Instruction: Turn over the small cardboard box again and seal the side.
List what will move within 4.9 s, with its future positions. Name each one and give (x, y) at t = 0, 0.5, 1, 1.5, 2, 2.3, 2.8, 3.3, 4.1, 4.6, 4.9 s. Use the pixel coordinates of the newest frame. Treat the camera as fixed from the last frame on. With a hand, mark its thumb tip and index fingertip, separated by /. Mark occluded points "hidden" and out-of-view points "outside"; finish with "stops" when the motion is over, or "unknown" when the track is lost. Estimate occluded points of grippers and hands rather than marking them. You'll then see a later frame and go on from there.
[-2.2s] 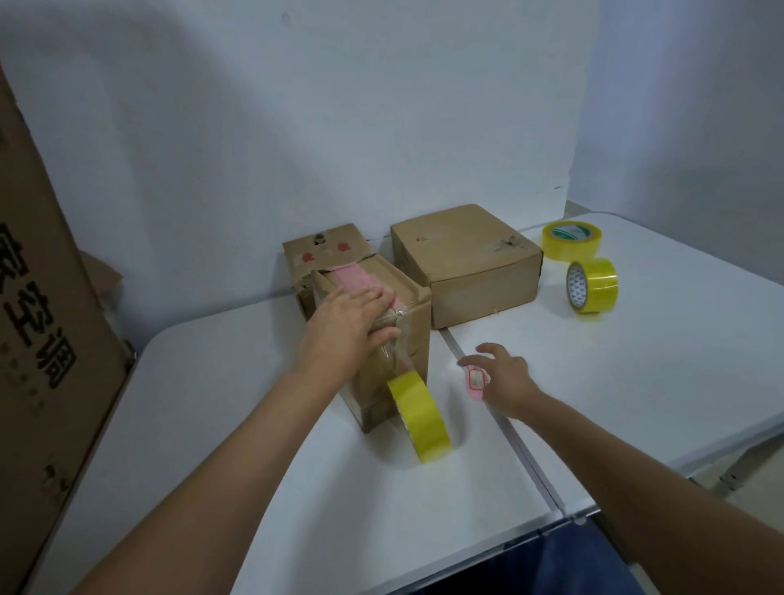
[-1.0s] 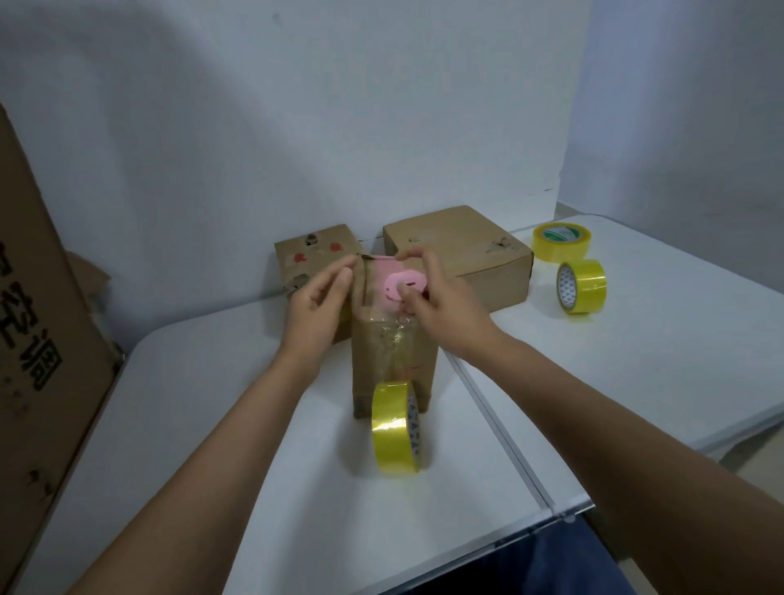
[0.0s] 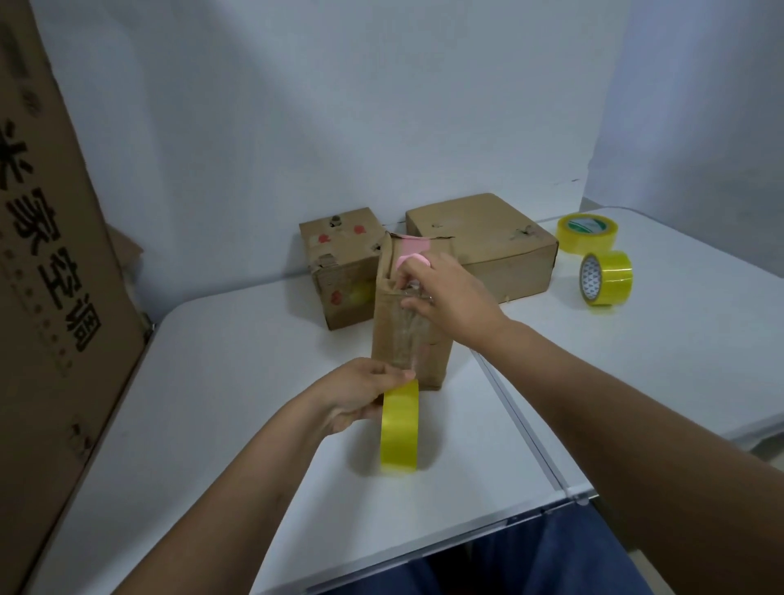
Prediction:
small cardboard box with pink patch: (412, 313) (419, 308) (419, 310) (419, 310) (419, 310) (419, 310) (419, 310) (410, 311) (406, 311) (405, 302) (407, 297)
small pink box cutter: (414, 263) (441, 259) (434, 280) (436, 291) (440, 293) (433, 301) (412, 333) (437, 244) (413, 262) (407, 250) (414, 373)
left hand: (416, 373)/(417, 381) (412, 368)/(411, 370) (414, 365)/(415, 366) (411, 366)/(415, 370) (412, 367)/(414, 370) (413, 366)/(416, 370) (414, 367)/(415, 374) (418, 370)/(412, 374) (411, 376)/(403, 381) (396, 369)/(396, 376) (384, 371)/(386, 375)
right hand: (403, 299)/(405, 285) (439, 269)/(427, 247) (425, 287)/(427, 273) (435, 290)/(423, 278) (434, 308)/(421, 302) (430, 304)/(430, 312) (411, 328)/(419, 330) (440, 250)/(416, 226) (396, 298)/(406, 275) (390, 275)/(397, 255) (385, 373)/(399, 374)

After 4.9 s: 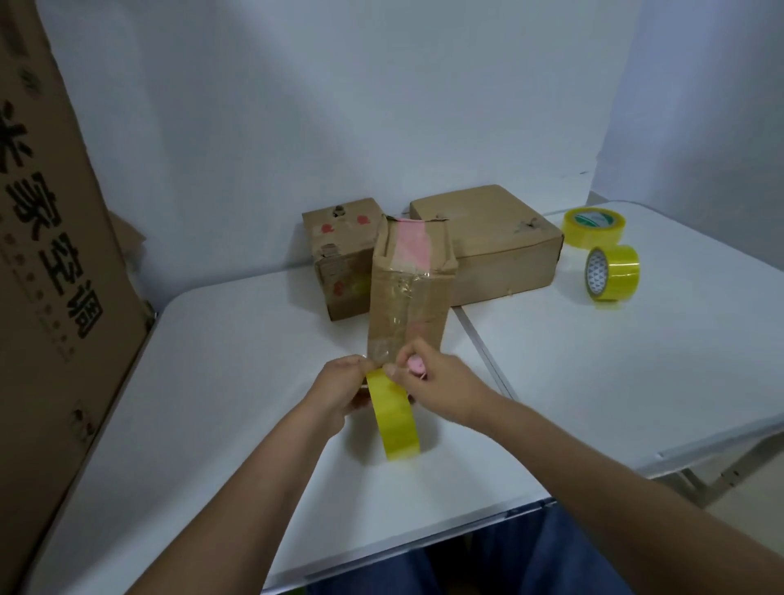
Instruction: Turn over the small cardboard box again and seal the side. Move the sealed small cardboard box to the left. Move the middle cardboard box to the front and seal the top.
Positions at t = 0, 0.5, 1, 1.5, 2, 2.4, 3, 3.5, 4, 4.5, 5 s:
small cardboard box with pink patch: (410, 288) (410, 288) (410, 288) (410, 288) (412, 289) (415, 290) (294, 352) (193, 359) (230, 294) stops
cardboard box with red marks: (342, 256) (342, 256) (342, 256) (342, 256) (342, 256) (342, 256) (342, 256) (342, 256) (350, 248) (364, 271) (382, 327)
yellow tape roll: (393, 415) (561, 360) (544, 345) (552, 337) stops
small pink box cutter: (416, 366) (447, 308) (475, 255) (501, 206) (430, 246) (438, 249) (355, 289) (393, 308) (409, 241) (428, 260) hidden
left hand: (386, 364)/(388, 367) (506, 351)/(516, 359) (480, 355)/(490, 357) (430, 325)/(444, 326) (392, 334)/(407, 339) (360, 338)/(371, 346) (343, 331)/(312, 288) (281, 358)/(277, 322) (333, 281)/(305, 238) (343, 306)/(323, 265) (355, 366)/(335, 311)
right hand: (387, 365)/(401, 367) (517, 324)/(517, 320) (509, 319)/(506, 320) (475, 226)/(479, 225) (405, 258)/(411, 247) (414, 259)/(419, 248) (332, 286)/(331, 278) (400, 297)/(384, 296) (415, 244)/(412, 245) (432, 265)/(426, 271) (459, 345)/(455, 347)

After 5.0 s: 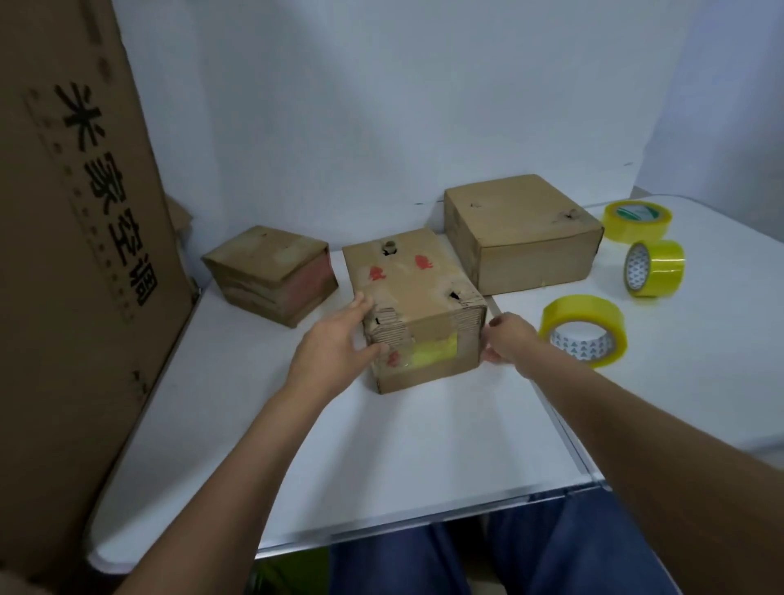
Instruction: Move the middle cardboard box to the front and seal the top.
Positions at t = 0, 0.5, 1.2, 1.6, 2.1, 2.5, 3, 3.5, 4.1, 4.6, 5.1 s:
yellow tape roll: (583, 331) (583, 331) (583, 331) (583, 331) (583, 331) (583, 331) (583, 331) (583, 331) (555, 357) (525, 429) (452, 420)
left hand: (386, 347)/(369, 293) (391, 341)/(375, 300) (389, 339)/(374, 298) (381, 343)/(374, 315) (378, 342)/(386, 311) (373, 333)/(379, 307) (376, 332)/(379, 304) (454, 360)/(453, 388) (509, 359)/(550, 394) (481, 386)/(489, 393) (414, 323)/(418, 327)
right hand: (488, 333)/(484, 335) (396, 296)/(389, 295) (388, 316)/(387, 317) (391, 318)/(397, 318) (407, 335)/(400, 307) (409, 338)/(400, 309) (409, 343)/(393, 309) (529, 297)/(542, 271) (519, 313)/(550, 313) (469, 372)/(492, 385) (422, 379)/(424, 385)

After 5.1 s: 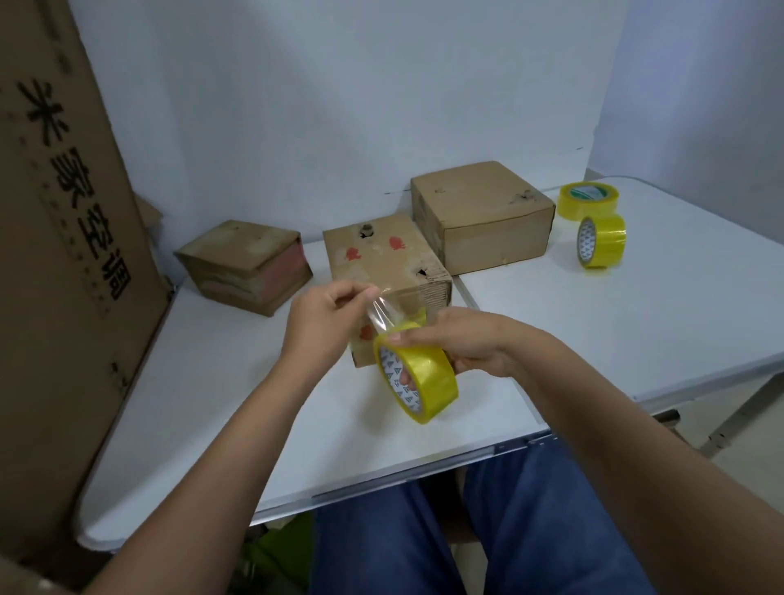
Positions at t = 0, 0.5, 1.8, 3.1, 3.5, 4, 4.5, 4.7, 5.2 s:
yellow tape roll: (415, 373) (383, 347) (381, 360) (387, 355) (386, 354) (391, 359) stops
left hand: (377, 289)/(381, 293) (348, 247)/(351, 254) (347, 255)/(342, 258) (352, 274)/(364, 255) (357, 287)/(372, 271) (373, 295)/(375, 271) (372, 300)/(374, 272) stops
right hand: (386, 337)/(391, 347) (367, 317)/(357, 335) (362, 311)/(355, 341) (369, 308)/(366, 335) (370, 306)/(364, 336) (378, 322)/(366, 339) (452, 316)/(444, 321) (459, 307)/(468, 303) (464, 309)/(467, 325)

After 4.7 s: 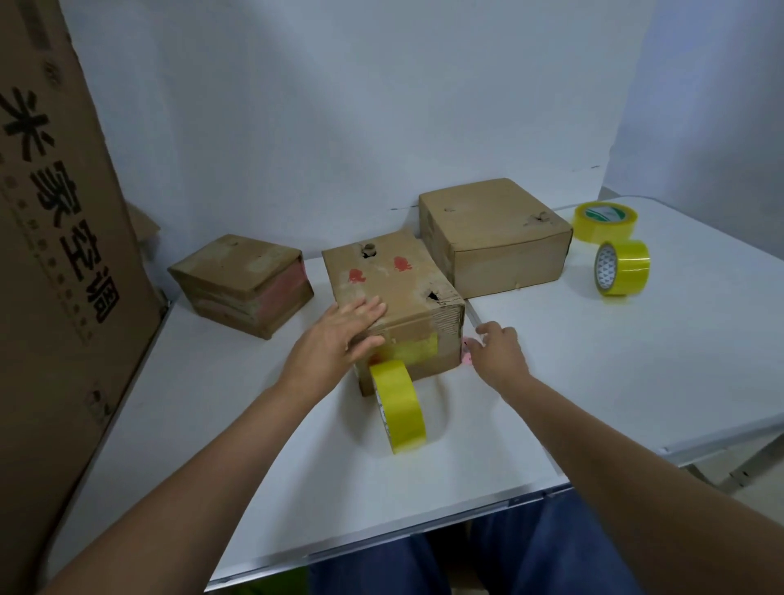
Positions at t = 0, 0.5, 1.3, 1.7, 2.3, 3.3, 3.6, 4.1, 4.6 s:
cardboard box with red marks: (394, 309) (394, 309) (407, 299) stops
yellow tape roll: (398, 405) (398, 405) (398, 405) (395, 393) (378, 419) (370, 422) stops
small pink box cutter: (468, 353) (471, 342) (374, 272) (368, 277) (368, 273) (372, 341) (397, 346) (376, 278) (380, 277)
left hand: (380, 337)/(382, 300) (379, 339)/(383, 301) (321, 321)/(338, 332) (389, 349)/(400, 360) (384, 362)/(389, 384) (382, 362)/(375, 373) (373, 364)/(371, 373) (380, 363)/(376, 369) (343, 378)/(340, 382)
right hand: (470, 339)/(479, 334) (475, 341)/(478, 358) (378, 302)/(368, 302) (366, 313)/(363, 298) (364, 308)/(365, 296) (375, 329)/(386, 332) (400, 334)/(419, 346) (394, 283)/(381, 257) (370, 307)/(366, 305)

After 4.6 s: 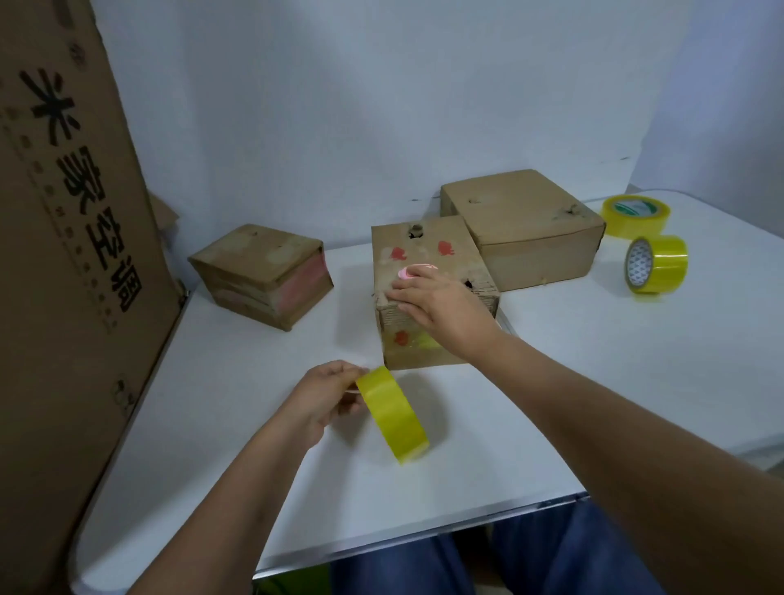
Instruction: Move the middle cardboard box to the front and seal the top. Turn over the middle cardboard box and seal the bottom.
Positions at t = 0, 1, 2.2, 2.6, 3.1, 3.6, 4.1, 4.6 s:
yellow tape roll: (393, 415) (319, 345) stops
small pink box cutter: (416, 271) (405, 277) (419, 278) (539, 298) hidden hidden hidden hidden
left hand: (369, 374)/(366, 378) (358, 324)/(361, 319) (380, 285)/(394, 278) (414, 307)/(424, 278) (428, 308)/(448, 276) (432, 322)/(447, 293) (450, 295)/(465, 298) (461, 300)/(457, 300)
right hand: (399, 302)/(393, 299) (397, 296)/(390, 295) (422, 282)/(410, 279) (541, 302)/(541, 300) (516, 280)/(498, 268) (469, 282)/(473, 298) (476, 293)/(483, 300) (476, 293)/(478, 298)

